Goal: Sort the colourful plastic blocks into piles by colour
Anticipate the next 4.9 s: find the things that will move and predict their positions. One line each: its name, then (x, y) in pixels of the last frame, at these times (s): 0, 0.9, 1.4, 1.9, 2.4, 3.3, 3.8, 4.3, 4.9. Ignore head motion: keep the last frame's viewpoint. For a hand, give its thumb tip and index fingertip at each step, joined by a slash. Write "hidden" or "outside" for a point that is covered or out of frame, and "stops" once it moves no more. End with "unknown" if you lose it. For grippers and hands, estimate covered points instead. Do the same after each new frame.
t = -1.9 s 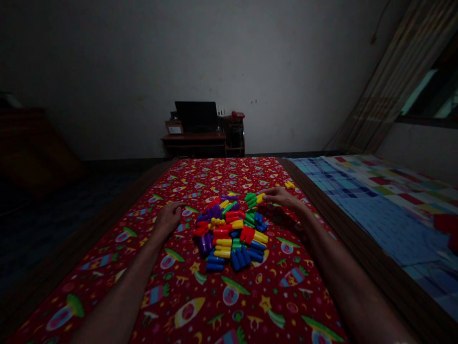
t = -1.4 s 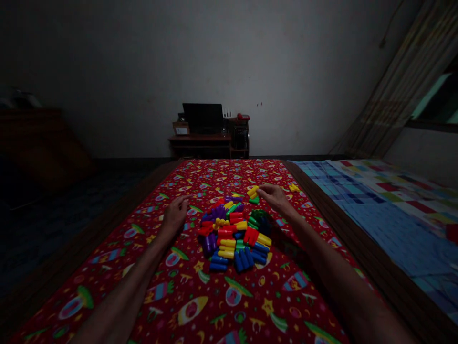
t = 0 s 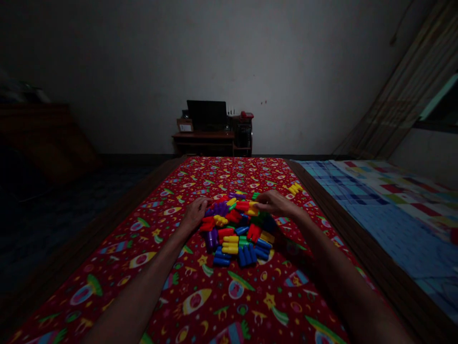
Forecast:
yellow plastic block: hidden hidden (247, 198) (292, 191) (295, 195) stops
yellow plastic block: (220, 220) (220, 220) (220, 220) (220, 220) hidden hidden (217, 225) (220, 221) (216, 205)
yellow plastic block: (231, 202) (231, 202) (231, 202) (231, 202) (231, 202) (240, 205) stops
small yellow plastic block: hidden hidden hidden hidden hidden (235, 209) (233, 206) (236, 206) (289, 183)
left hand: (207, 201)/(212, 204) (207, 201)/(212, 204) (230, 203)/(232, 193) (225, 198)/(226, 198) (231, 204)/(234, 198) (227, 210)/(232, 211) (219, 215)/(223, 216) (223, 223)/(223, 219) (225, 208)/(223, 199)
right hand: (255, 206)/(261, 211) (289, 194)/(287, 192) (253, 199)/(245, 194) (287, 188)/(285, 184) (246, 210)/(243, 210) (241, 209)/(238, 201) (246, 202)/(242, 201) (238, 210)/(236, 206) (290, 185)/(289, 184)

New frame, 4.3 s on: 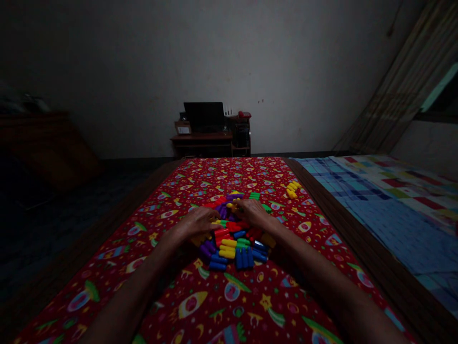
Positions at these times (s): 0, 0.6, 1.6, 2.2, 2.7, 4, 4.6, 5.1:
yellow plastic block: (216, 223) (212, 207) (223, 210) (299, 178) (297, 186) hidden hidden hidden
yellow plastic block: (237, 203) (237, 203) (237, 203) (237, 203) (237, 203) (235, 203) (276, 182) hidden
small yellow plastic block: (232, 206) (286, 182) (284, 185) (284, 185) hidden hidden hidden hidden
yellow plastic block: (200, 238) (200, 238) (200, 238) (200, 238) (202, 237) (207, 236) (206, 214) (217, 206)
left hand: (219, 224)/(220, 220) (221, 210)/(220, 200) (218, 196)/(224, 196) (211, 213)/(212, 211) (206, 236)/(209, 227) (207, 240)/(209, 237) (213, 215)/(210, 213) (222, 204)/(219, 191)
right hand: (235, 211)/(232, 207) (287, 183)/(286, 183) (229, 217)/(226, 204) (299, 180)/(297, 184) (306, 185)/(303, 189) (238, 209)/(236, 201) (274, 187)/(273, 179) (261, 186)/(256, 187)

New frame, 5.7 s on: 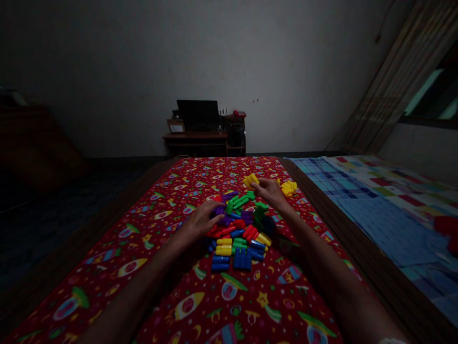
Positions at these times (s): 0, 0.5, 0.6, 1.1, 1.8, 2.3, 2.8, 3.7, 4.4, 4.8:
yellow plastic block: (251, 181) (288, 188) hidden hidden hidden hidden hidden hidden hidden hidden
yellow plastic block: (264, 239) (264, 239) (264, 239) (261, 236) (289, 184) hidden hidden hidden hidden hidden
yellow plastic block: (224, 247) (224, 247) (224, 247) (226, 233) (226, 224) (232, 213) (282, 194) (281, 202) (281, 202) hidden
small yellow plastic block: hidden hidden hidden hidden hidden hidden hidden (229, 196) (283, 185) hidden
left hand: (225, 216)/(226, 207) (218, 216)/(221, 215) (224, 223)/(223, 222) (225, 242)/(225, 233) (227, 231)/(224, 226) (231, 220)/(235, 209) (217, 211)/(223, 206) (189, 198)/(201, 205) stops
right hand: (251, 184)/(253, 193) (289, 182)/(291, 182) (284, 180)/(284, 181) (260, 236)/(260, 234) (289, 183)/(290, 178) (238, 211)/(242, 218) (286, 186)/(287, 186) (232, 199)/(226, 196) (283, 186)/(282, 182) (281, 202)/(278, 198)

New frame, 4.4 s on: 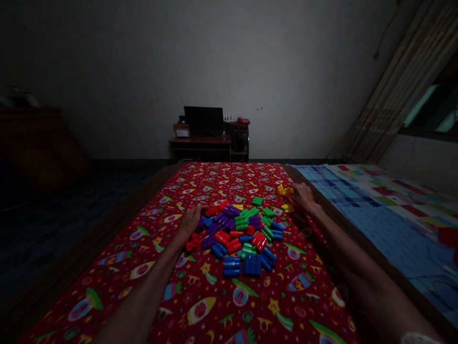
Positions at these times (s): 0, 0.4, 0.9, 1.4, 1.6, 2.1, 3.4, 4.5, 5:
yellow plastic block: (238, 206) (238, 206) (238, 206) (237, 204) (258, 192) (276, 189) (276, 189) hidden hidden
bunch of yellow plastic blocks: (286, 193) (289, 195) (292, 195) (295, 195) (295, 195) (292, 195) (289, 195) (293, 189) (293, 193)
right hand: (289, 192)/(288, 188) (287, 208)/(284, 204) (278, 205)/(273, 202) (244, 207)/(238, 203) (265, 194)/(260, 192) (305, 188)/(308, 187) (296, 186)/(296, 184) (272, 192)/(275, 192) (276, 198)/(274, 195)

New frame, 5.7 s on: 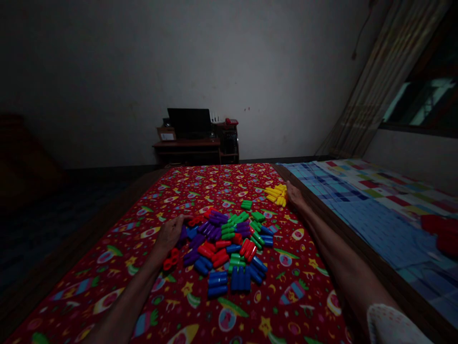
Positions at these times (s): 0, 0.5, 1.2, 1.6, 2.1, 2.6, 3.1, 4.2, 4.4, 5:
green plastic block: (258, 217) hidden hidden hidden (255, 203) (250, 196) (250, 196) (250, 196) (250, 196) hidden
green plastic block: (243, 217) (243, 217) (243, 217) (243, 217) (243, 217) (241, 215) (240, 208) (253, 206) (256, 205) hidden
green plastic block: (233, 220) (233, 220) (233, 220) (233, 220) (233, 220) (233, 220) hidden (215, 218) (222, 221) (257, 196)
left hand: (184, 215)/(193, 220) (184, 215)/(193, 220) (186, 213)/(195, 218) (185, 214)/(195, 219) (185, 213)/(194, 218) (184, 214)/(194, 220) (185, 214)/(194, 219) (217, 226)/(218, 208) (221, 229)/(222, 204) (194, 215)/(198, 214)
right hand: (284, 181)/(279, 184) (252, 204)/(247, 200) (254, 197)/(250, 194) (252, 200)/(252, 199) (253, 206)/(251, 199) (246, 216)/(238, 213) (247, 207)/(244, 206) (240, 203)/(238, 207) (222, 219)/(220, 217) (258, 196)/(257, 198)

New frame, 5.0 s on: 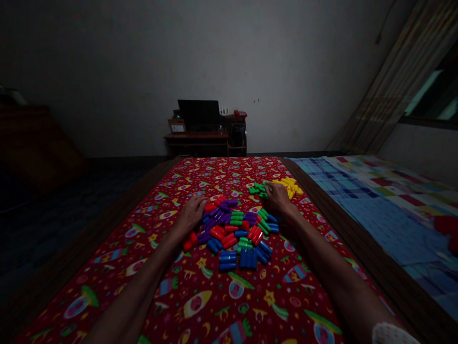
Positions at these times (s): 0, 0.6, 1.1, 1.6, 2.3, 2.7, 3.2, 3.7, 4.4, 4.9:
green plastic block: (263, 215) (260, 193) (264, 196) (264, 196) hidden hidden hidden hidden hidden hidden
green plastic block: (263, 226) (263, 226) (263, 226) (257, 221) (255, 184) (260, 189) hidden hidden hidden hidden
green plastic block: (236, 218) (236, 218) (236, 218) (236, 218) (236, 218) (236, 218) (244, 200) (261, 186) (260, 186) hidden
green plastic block: hidden hidden hidden hidden (256, 216) (256, 216) (256, 216) (256, 216) (254, 211) (255, 189)
red plastic block: hidden hidden hidden hidden (222, 204) (212, 210) stops
left hand: (205, 202)/(209, 202) (199, 202)/(206, 206) (199, 203)/(206, 208) (199, 203)/(206, 206) (225, 207)/(225, 210) (213, 205)/(213, 205) (199, 201)/(205, 205) stops
right hand: (266, 188)/(264, 189) (263, 195)/(258, 190) (265, 215)/(261, 208) (258, 225)/(259, 228) (258, 186)/(255, 195) (264, 188)/(262, 189) (244, 200)/(240, 197) (264, 181)/(263, 185) (257, 215)/(250, 210) (257, 190)/(252, 187)

